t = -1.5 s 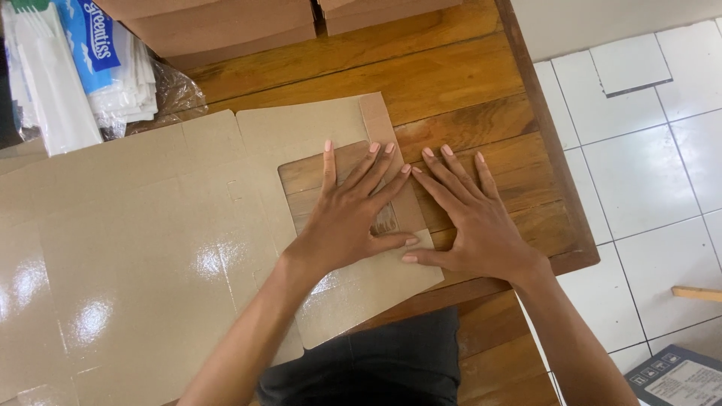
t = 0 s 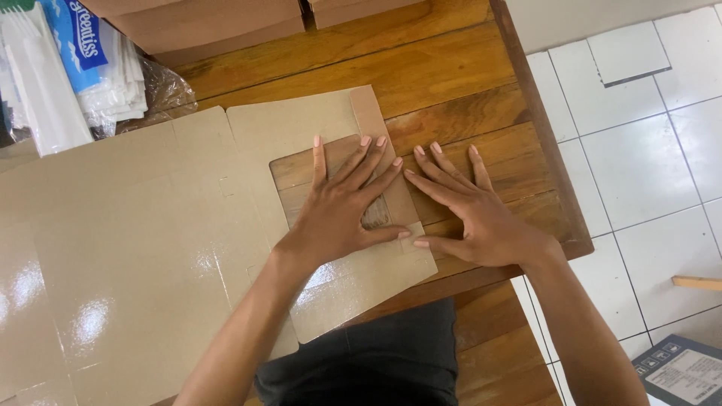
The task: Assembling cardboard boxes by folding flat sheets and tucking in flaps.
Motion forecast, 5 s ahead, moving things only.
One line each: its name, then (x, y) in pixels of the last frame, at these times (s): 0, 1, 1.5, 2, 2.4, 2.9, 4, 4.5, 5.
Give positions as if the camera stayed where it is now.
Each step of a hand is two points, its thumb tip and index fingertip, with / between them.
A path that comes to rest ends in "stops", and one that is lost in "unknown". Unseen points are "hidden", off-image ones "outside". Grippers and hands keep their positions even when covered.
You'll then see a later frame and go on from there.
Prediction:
flat cardboard box sheet with window: (194, 246) (192, 248) (187, 230) (189, 231) (188, 236) stops
left hand: (409, 233)/(403, 157) (412, 232)/(388, 144) (410, 226)/(386, 142) (409, 229)/(383, 150) (409, 231)/(384, 147) stops
right hand: (414, 244)/(404, 166) (373, 114)/(354, 81) (366, 102)/(360, 89) (377, 97)/(367, 97) (371, 106)/(365, 55) (354, 118)/(366, 36) (359, 113)/(366, 39) stops

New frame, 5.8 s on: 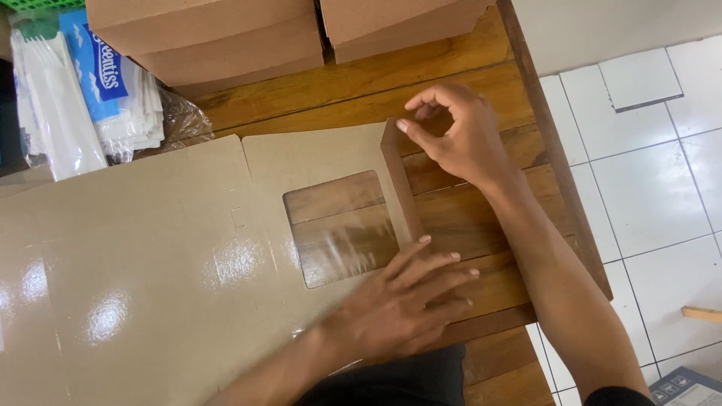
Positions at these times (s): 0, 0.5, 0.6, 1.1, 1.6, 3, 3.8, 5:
flat cardboard box sheet with window: (203, 273) (203, 276) (203, 276) (199, 274) (197, 276) (201, 293) (197, 311) (187, 305)
left hand: (448, 325)/(472, 305) (463, 341)/(453, 316) (463, 329)/(461, 300) (463, 326)/(447, 249) (467, 325)/(446, 245) (461, 320)/(448, 282) (397, 390)/(371, 327) (370, 365)/(361, 352)
right hand: (400, 125)/(408, 111) (367, 154)/(386, 119) (376, 148)/(385, 119) (405, 129)/(397, 113) (400, 140)/(411, 122) (417, 149)/(413, 139) (416, 314)/(410, 290) (405, 303)/(418, 278)

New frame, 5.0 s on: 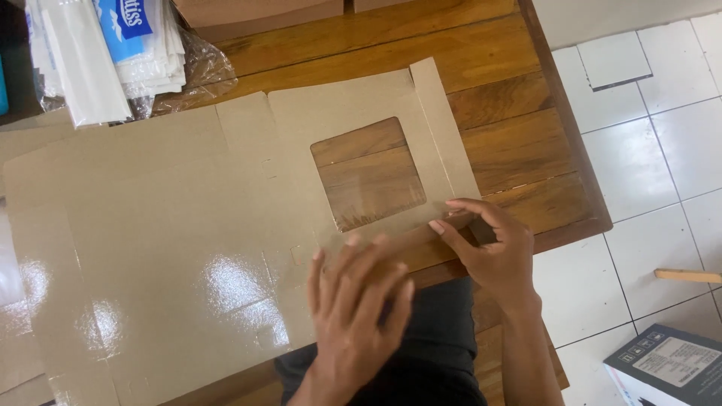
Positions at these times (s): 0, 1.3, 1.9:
left hand: (409, 278)/(402, 263) (458, 297)/(433, 233) (433, 306)/(418, 234)
right hand: (434, 226)/(446, 204) (477, 225)/(461, 204) (429, 267)/(435, 222)

